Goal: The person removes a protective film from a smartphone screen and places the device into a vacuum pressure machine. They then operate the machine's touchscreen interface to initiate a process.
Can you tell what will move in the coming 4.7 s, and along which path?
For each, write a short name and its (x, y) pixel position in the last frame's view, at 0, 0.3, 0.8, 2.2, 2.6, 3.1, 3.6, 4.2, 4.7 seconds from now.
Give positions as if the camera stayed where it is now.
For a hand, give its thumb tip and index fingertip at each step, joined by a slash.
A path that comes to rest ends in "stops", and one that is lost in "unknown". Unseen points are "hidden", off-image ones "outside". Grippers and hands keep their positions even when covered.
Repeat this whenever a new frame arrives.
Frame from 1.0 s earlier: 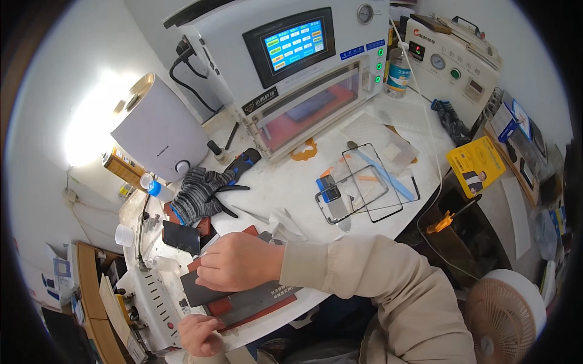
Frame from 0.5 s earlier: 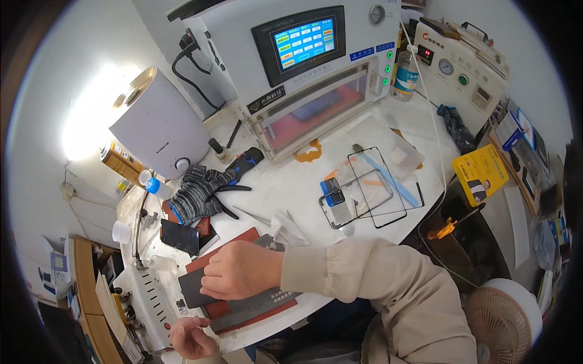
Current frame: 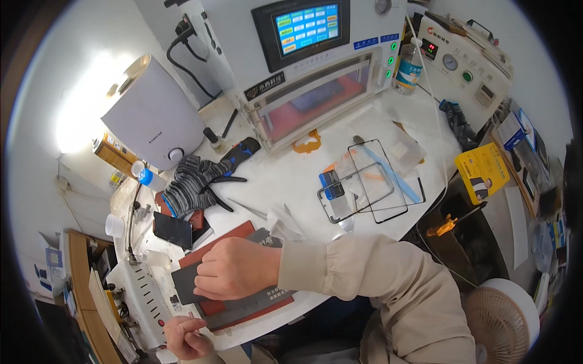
left hand: (187, 335)/(173, 322) (194, 349)/(182, 333) (197, 357)/(189, 347) (188, 341)/(174, 321) (186, 331)/(174, 315) (184, 323)/(176, 316) (186, 330)/(176, 315) (200, 335)/(188, 317) (223, 338)/(210, 312)
right hand: (202, 289)/(221, 280) (222, 306)/(225, 299) (225, 329)/(231, 322) (219, 312)/(225, 305) (215, 315)/(221, 308) (216, 315)/(222, 307) (217, 313)/(225, 306) (222, 316)/(226, 307) (235, 299)/(228, 296)

